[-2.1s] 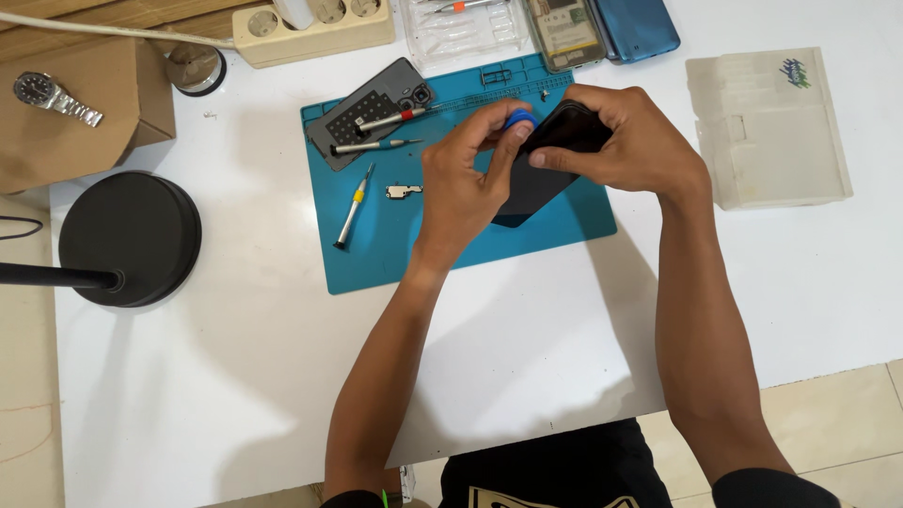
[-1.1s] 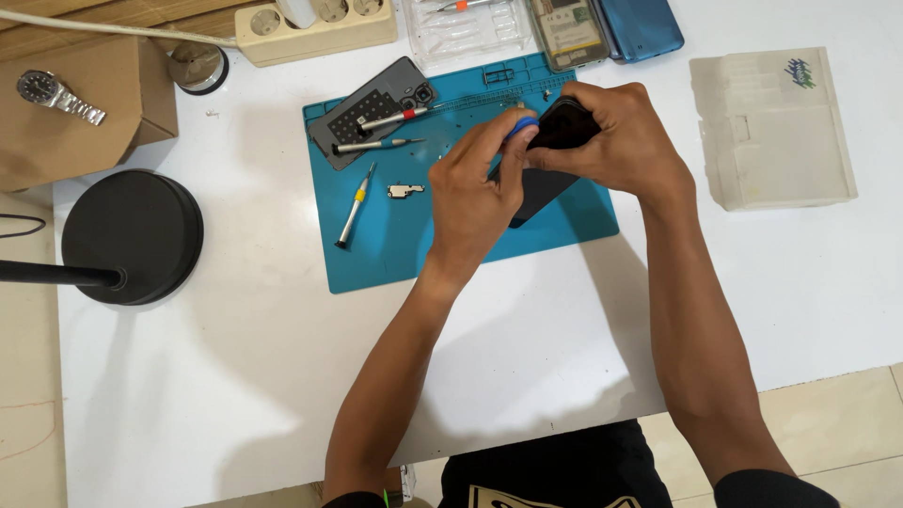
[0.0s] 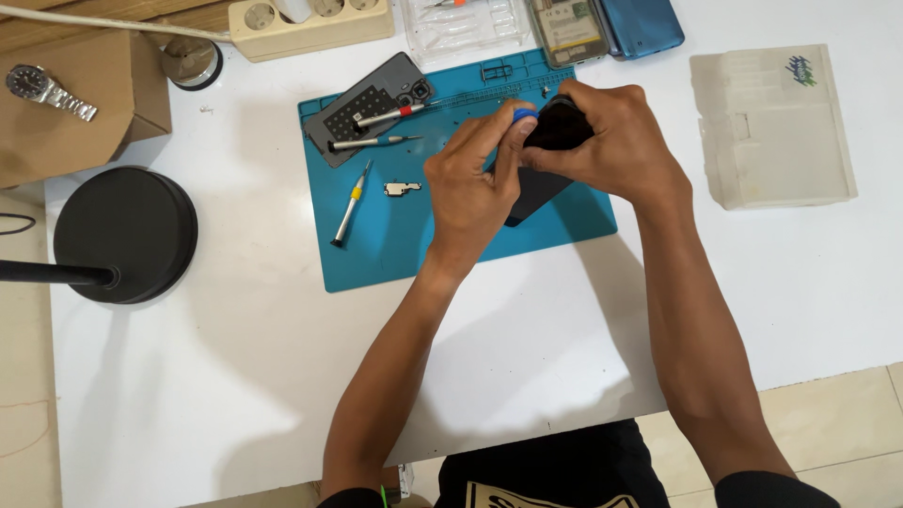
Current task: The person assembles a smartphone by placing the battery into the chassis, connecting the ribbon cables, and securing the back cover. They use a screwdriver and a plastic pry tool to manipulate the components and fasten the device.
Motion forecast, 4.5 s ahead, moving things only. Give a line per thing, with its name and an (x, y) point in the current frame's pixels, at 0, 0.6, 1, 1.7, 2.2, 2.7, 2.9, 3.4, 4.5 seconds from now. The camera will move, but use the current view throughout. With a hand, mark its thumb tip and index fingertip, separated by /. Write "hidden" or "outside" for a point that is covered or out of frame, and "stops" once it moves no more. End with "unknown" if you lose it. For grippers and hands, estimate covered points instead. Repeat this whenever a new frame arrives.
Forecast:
black smartphone with open back: (545, 161) (551, 156) (536, 157) (556, 157) (564, 162) (552, 178) (540, 182) (531, 190) (525, 193)
blue plastic pry pick: (525, 114) (515, 139) (467, 184) (471, 179) (473, 180) (460, 189) (444, 182) (440, 174) (435, 163)
left hand: (530, 125)/(528, 104) (516, 145)/(512, 129) (467, 189)/(467, 176) (476, 183)/(477, 173) (478, 183)/(479, 174) (470, 196)/(466, 178) (452, 191)/(447, 169) (437, 186)/(442, 167) (409, 184)/(404, 180)
right hand: (526, 153)/(554, 122) (530, 145)/(561, 109) (523, 148)/(556, 113) (559, 142)/(596, 130) (567, 163)/(603, 138) (565, 178)/(602, 161) (556, 197)/(573, 171) (554, 216)/(546, 198) (491, 240)/(499, 168)

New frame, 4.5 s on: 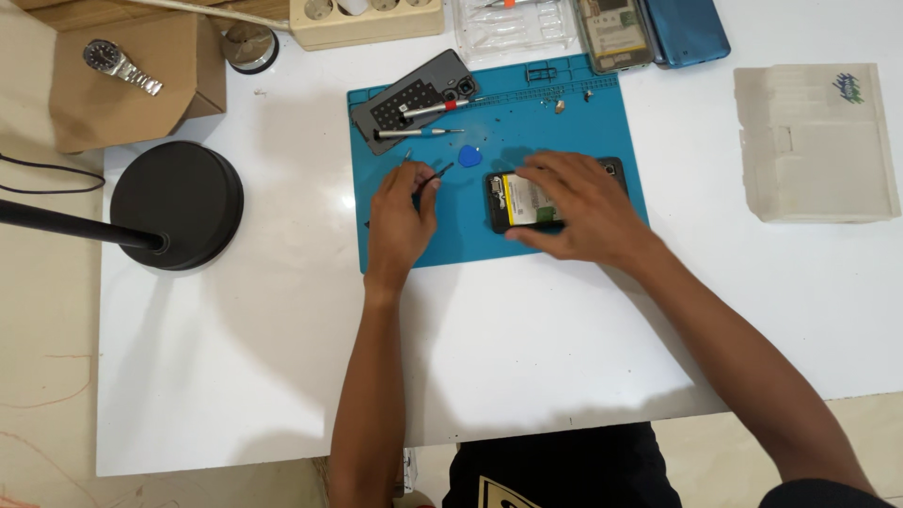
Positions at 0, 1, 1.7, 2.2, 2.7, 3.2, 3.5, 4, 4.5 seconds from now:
small black cover piece with metal plate: (430, 179) (478, 211) (484, 207) (487, 206) (493, 208) (494, 209) (496, 211) (492, 208) (491, 204)
left hand: (438, 180)/(433, 176) (475, 208)/(464, 199) (482, 219)/(477, 192) (474, 216)/(476, 193) (493, 191)/(473, 173) (489, 186)/(479, 179) (495, 196)/(479, 176) (493, 191)/(484, 181) (492, 225)/(479, 188)
right hand: (514, 240)/(526, 170) (488, 232)/(500, 179) (485, 231)/(499, 181) (484, 236)/(498, 180) (486, 257)/(500, 180) (490, 251)/(494, 182) stops

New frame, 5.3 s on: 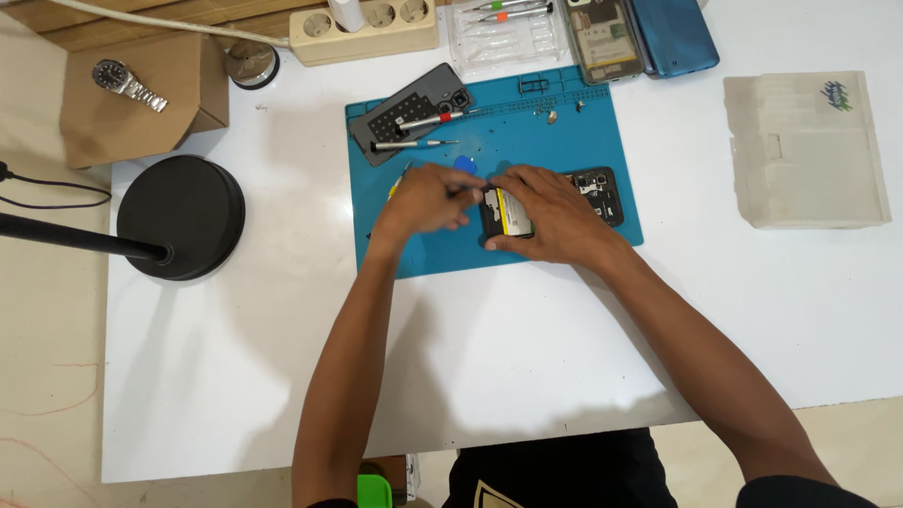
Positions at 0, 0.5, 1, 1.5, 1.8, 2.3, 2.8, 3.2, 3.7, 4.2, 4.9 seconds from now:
black smartphone with open back: (550, 203) (548, 206) (547, 205) (538, 207) (545, 207) (545, 207) (529, 175) (540, 171) (517, 174) (510, 165) (440, 153)
left hand: (479, 198)/(483, 186) (483, 195)/(468, 197) (484, 239)/(474, 191) (497, 248)/(478, 186) (498, 247)/(484, 184) (520, 213)/(506, 186) (492, 183)/(487, 174) (504, 195)/(504, 188) (469, 166)/(499, 196) (462, 163)/(496, 188) (391, 140)/(421, 176)
right hand: (489, 254)/(497, 181) (486, 256)/(493, 187) (485, 255)/(495, 185) (549, 244)/(551, 157) (579, 242)/(577, 162) (582, 248)/(580, 171) (579, 172)/(570, 172) (573, 172)/(567, 206) (519, 215)/(528, 238) (493, 256)/(512, 271) (542, 205)/(547, 198)

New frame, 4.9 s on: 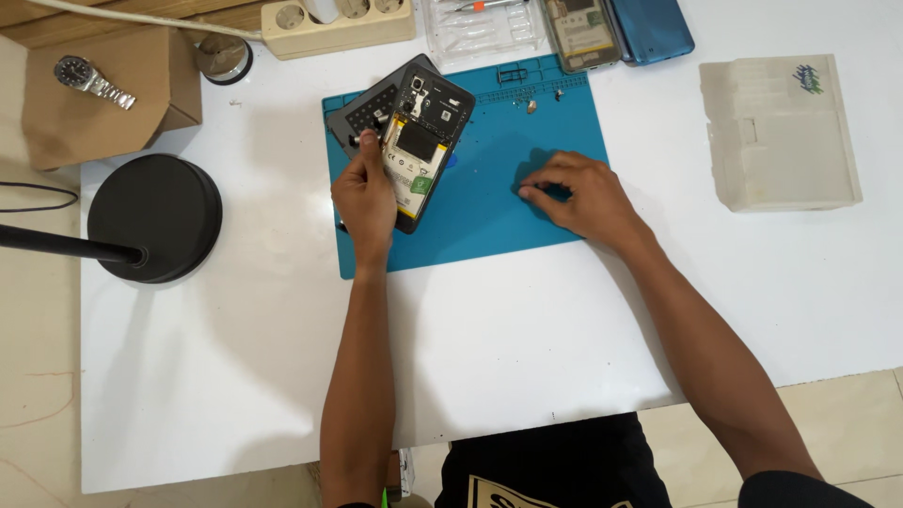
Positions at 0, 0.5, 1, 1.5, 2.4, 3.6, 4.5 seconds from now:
black smartphone with open back: (420, 148) (435, 156) (497, 199) (506, 201) (492, 204) (506, 197) (506, 197)
yellow-banded screwdriver: (343, 226) (343, 226) (343, 226) (328, 148) (362, 160) hidden (362, 154)
red-banded screwdriver: (413, 112) (413, 112) (413, 112) (413, 112) (413, 112) (428, 124) (431, 128)
blue-banded screwdriver: (356, 140) (356, 140) (356, 140) (356, 140) (356, 140) (380, 142) (372, 138)
left hand: (370, 136)/(402, 172) (390, 139)/(411, 170) (490, 166)/(465, 194) (354, 156)/(335, 128) (358, 166)/(355, 154) (391, 144)/(383, 124) (407, 153)/(343, 110)
right hand: (524, 197)/(529, 190) (508, 136)/(500, 125) (537, 242)/(529, 154) (541, 247)/(531, 168) (509, 238)/(514, 171) (478, 127)/(486, 128) (467, 141)/(482, 131)

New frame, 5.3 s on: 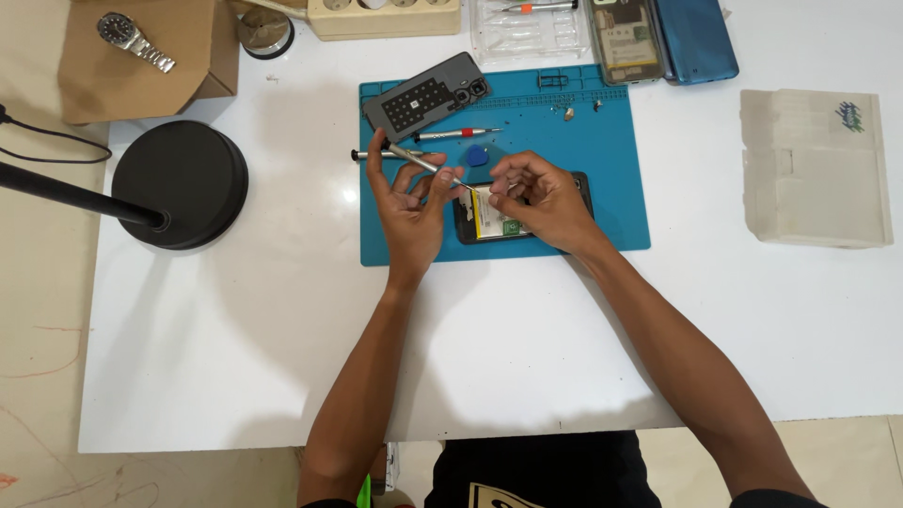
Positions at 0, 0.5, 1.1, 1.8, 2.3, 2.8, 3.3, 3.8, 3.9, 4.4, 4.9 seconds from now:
blue-banded screwdriver: (426, 165) (436, 171) (451, 171) (456, 181) (460, 179) (464, 179) (468, 180) (467, 179) (470, 180) (407, 155) (406, 151)
left hand: (446, 173)/(379, 130) (461, 184)/(400, 140) (471, 190)/(419, 136) (467, 194)/(447, 144) (467, 197)/(453, 145) (469, 197)/(462, 149) (475, 196)/(470, 150) (481, 199)/(469, 148) (479, 197)/(474, 149) (420, 163)/(373, 127) (419, 158)/(370, 123)

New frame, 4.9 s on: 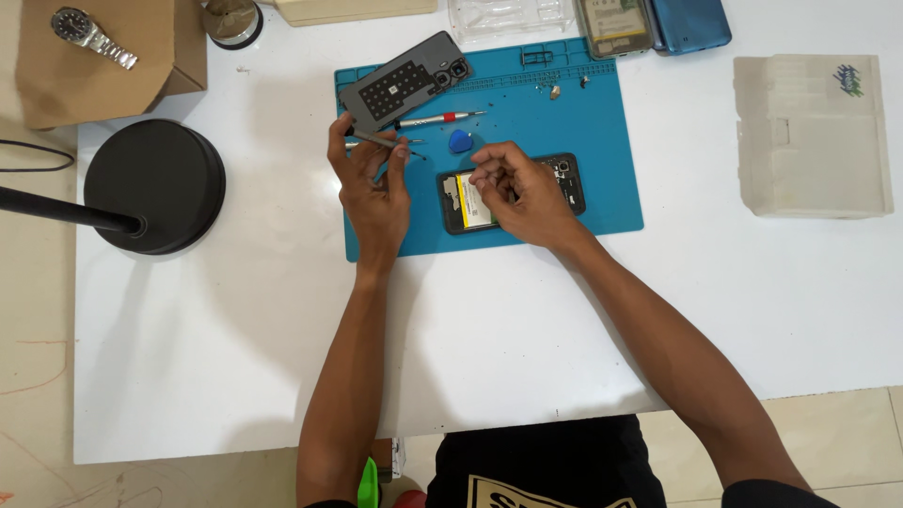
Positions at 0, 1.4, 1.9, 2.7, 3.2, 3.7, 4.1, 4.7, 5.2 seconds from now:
blue-banded screwdriver: (384, 143) (372, 143) (380, 139) (398, 138) (494, 121) (476, 127) (481, 125) (502, 126) (512, 127)
left hand: (399, 149)/(345, 116) (394, 148)/(324, 118) (400, 144)/(330, 113) (425, 149)/(358, 111) (514, 138)/(459, 84) (493, 144)/(441, 96) (498, 142)/(451, 91) (510, 147)/(501, 87) (518, 156)/(523, 88)
right hand: (480, 184)/(474, 160) (514, 54)/(502, 43) (545, 90)/(545, 84) (554, 157)/(561, 143) (535, 158)/(544, 132) (523, 160)/(526, 134) (523, 159)/(529, 135) (536, 171)/(526, 145) (542, 161)/(540, 124)

